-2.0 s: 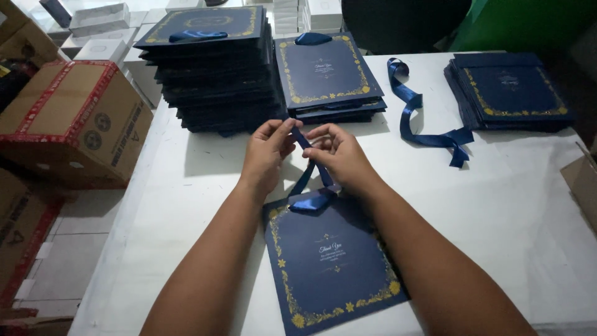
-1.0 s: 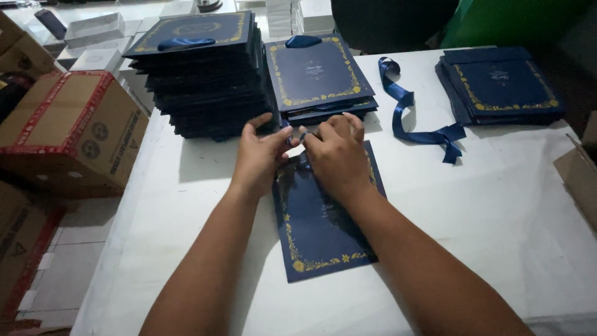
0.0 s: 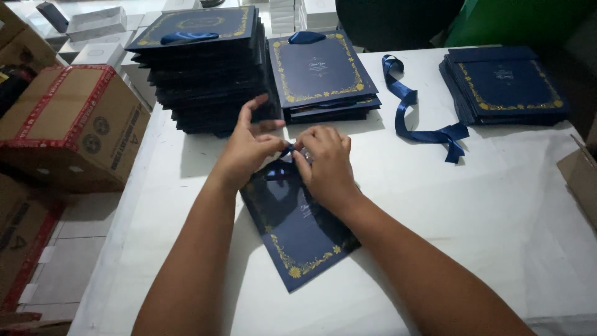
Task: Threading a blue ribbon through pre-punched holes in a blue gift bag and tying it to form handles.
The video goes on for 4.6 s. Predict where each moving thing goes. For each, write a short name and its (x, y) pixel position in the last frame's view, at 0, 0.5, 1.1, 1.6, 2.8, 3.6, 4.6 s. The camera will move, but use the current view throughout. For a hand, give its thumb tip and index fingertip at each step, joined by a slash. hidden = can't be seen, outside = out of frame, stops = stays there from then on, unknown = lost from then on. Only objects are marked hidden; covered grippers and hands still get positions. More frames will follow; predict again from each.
navy gift bag with gold border: (303, 215) (313, 212) (315, 211) (324, 213) (323, 218) (323, 224) (324, 224)
blue satin ribbon: (284, 161) (297, 149) (301, 148) (310, 146) (301, 152) (309, 162) (312, 160)
left hand: (284, 147)/(264, 99) (295, 141)/(279, 85) (298, 144)/(289, 91) (305, 151)/(311, 102) (295, 127)/(297, 125) (308, 149)/(312, 115) (312, 151)/(316, 145)
right hand: (294, 153)/(297, 152) (303, 142)/(303, 144) (306, 139)/(307, 144) (309, 145)/(308, 133) (311, 134)/(312, 128) (310, 135)/(312, 130) (314, 137)/(322, 133)

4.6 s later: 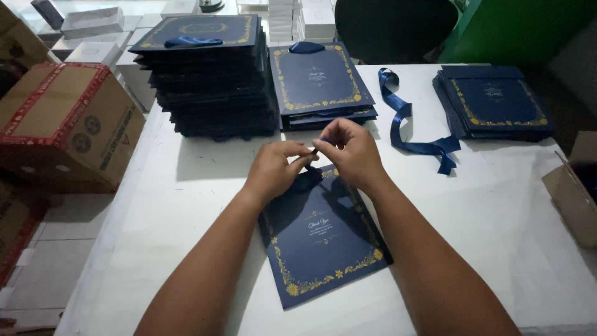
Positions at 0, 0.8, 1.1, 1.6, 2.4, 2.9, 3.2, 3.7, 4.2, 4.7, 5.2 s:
navy gift bag with gold border: (320, 231) (383, 242) (400, 283) (404, 263) (403, 272) (399, 188) (343, 267) (356, 250) (351, 246) stops
blue satin ribbon: (310, 168) (428, 184) (431, 303) (412, 266) hidden hidden hidden hidden hidden hidden hidden
blue satin ribbon: hidden hidden hidden hidden hidden hidden hidden (399, 135) (407, 131) (385, 131) (369, 156)
left hand: (310, 159)/(314, 153) (324, 278)/(359, 252) outside (355, 334)/(405, 240) (342, 263)/(326, 272) (269, 178)/(261, 132) (359, 201)/(350, 164) (372, 223)/(371, 190) (364, 216)/(361, 188) (368, 206)/(339, 130) (321, 159)/(320, 177)
right hand: (313, 145)/(320, 142) (455, 123)/(469, 111) (417, 271)/(412, 253) (421, 292)/(416, 259) (453, 298)/(444, 204) (428, 252)/(420, 216) (328, 261)/(353, 258) (401, 139)/(403, 139) (405, 139)/(416, 135) (382, 162)/(366, 159) (424, 137)/(430, 139)

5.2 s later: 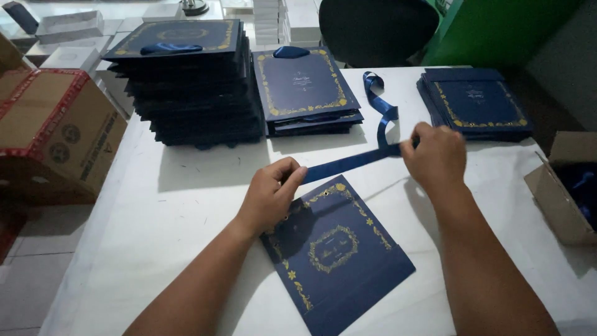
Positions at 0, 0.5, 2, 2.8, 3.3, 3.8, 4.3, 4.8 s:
blue satin ribbon: (354, 161) (399, 179) (410, 189) stops
left hand: (305, 166)/(305, 184) (324, 185)/(318, 188) (320, 177)/(322, 169) (311, 180)/(318, 175) (321, 186)/(322, 180) (322, 181)/(322, 173) (318, 183)/(320, 187) (322, 201)/(319, 189)
right hand: (408, 140)/(414, 142) (313, 187)/(306, 153) (324, 177)/(323, 174) (323, 182)/(316, 179) (322, 175)/(318, 176) (323, 177)/(322, 178) (326, 182)/(326, 183) (332, 199)/(337, 199)

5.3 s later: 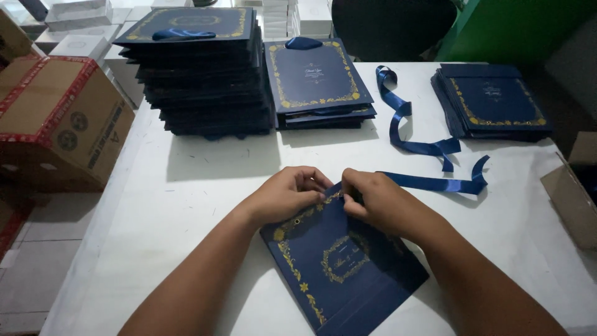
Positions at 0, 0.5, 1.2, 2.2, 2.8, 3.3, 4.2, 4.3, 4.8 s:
navy gift bag with gold border: (345, 259) (347, 262) (349, 267) (350, 265) (346, 266) (344, 263) (334, 264) (334, 264) (310, 257)
blue satin ribbon: (420, 183) (420, 183) (420, 182) (422, 182) (423, 197) (426, 194) (325, 152) (313, 154) (274, 152)
left hand: (324, 200)/(335, 190) (331, 201)/(339, 189) (336, 202)/(339, 191) (331, 197)/(329, 186) (288, 167)/(286, 162) (313, 200)/(317, 193) (337, 181)/(332, 180) (317, 155)/(319, 161) (273, 129)/(267, 118)
right hand: (341, 198)/(344, 196) (342, 199)/(344, 199) (341, 207)/(343, 206) (343, 211)/(335, 184) (340, 221)/(333, 190) (349, 215)/(336, 183) (347, 168)/(340, 151) (351, 171)/(348, 168) (314, 206)/(298, 169)

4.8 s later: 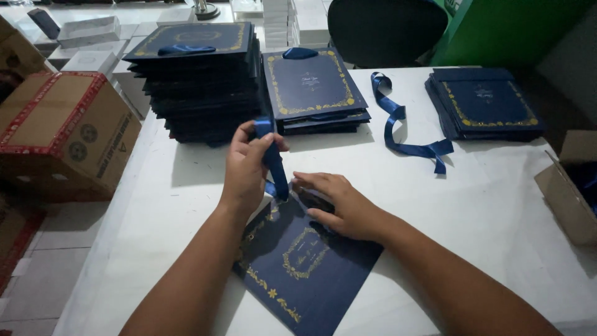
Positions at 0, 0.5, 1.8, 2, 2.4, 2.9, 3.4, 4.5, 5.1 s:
navy gift bag with gold border: (308, 257) (326, 270) (371, 279) stops
blue satin ribbon: (272, 157) (260, 171) (315, 165) (316, 175) (337, 188) (339, 182) (336, 174) (345, 183) (348, 180)
left hand: (271, 136)/(265, 126) (217, 123)/(232, 119) (311, 167)/(301, 175) (283, 153)/(313, 155) (340, 184)/(332, 174) (323, 184)/(324, 152) (314, 172)/(315, 161) (322, 181)/(327, 174) (318, 184)/(324, 178)
right hand: (312, 208)/(295, 173) (314, 251)/(303, 205) (329, 185)/(337, 188) (314, 198)/(330, 195) (327, 182)/(333, 164) (326, 183)/(332, 153) (334, 173)/(333, 171) (329, 180)/(325, 176) (332, 170)/(329, 169)

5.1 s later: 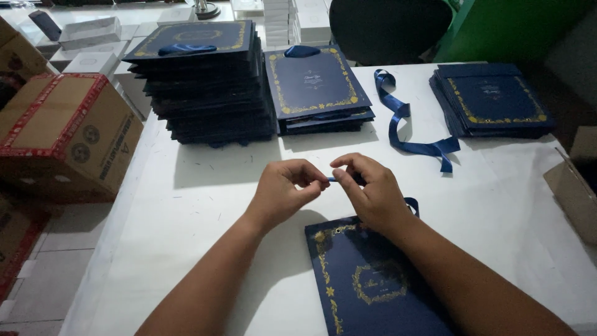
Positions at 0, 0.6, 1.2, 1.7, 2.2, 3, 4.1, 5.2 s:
navy gift bag with gold border: (378, 279) (378, 279) (379, 281) (365, 257) (362, 255) (359, 257) (363, 272) (348, 282)
blue satin ribbon: (353, 179) (350, 177) (356, 182) (376, 172) (374, 172) (374, 172) (372, 177) (340, 232)
left hand: (322, 183)/(328, 177) (326, 175)/(328, 173) (334, 219)/(331, 207) (333, 198)/(327, 201) (333, 195)/(326, 199) (330, 195)/(327, 199) (316, 202)/(315, 190) (304, 199)/(293, 201)
right hand: (336, 169)/(333, 167) (334, 174)/(332, 173) (343, 178)/(345, 179) (333, 210)/(336, 204) (330, 205)/(333, 204) (331, 205)/(332, 205) (312, 229)/(335, 210) (350, 194)/(355, 195)

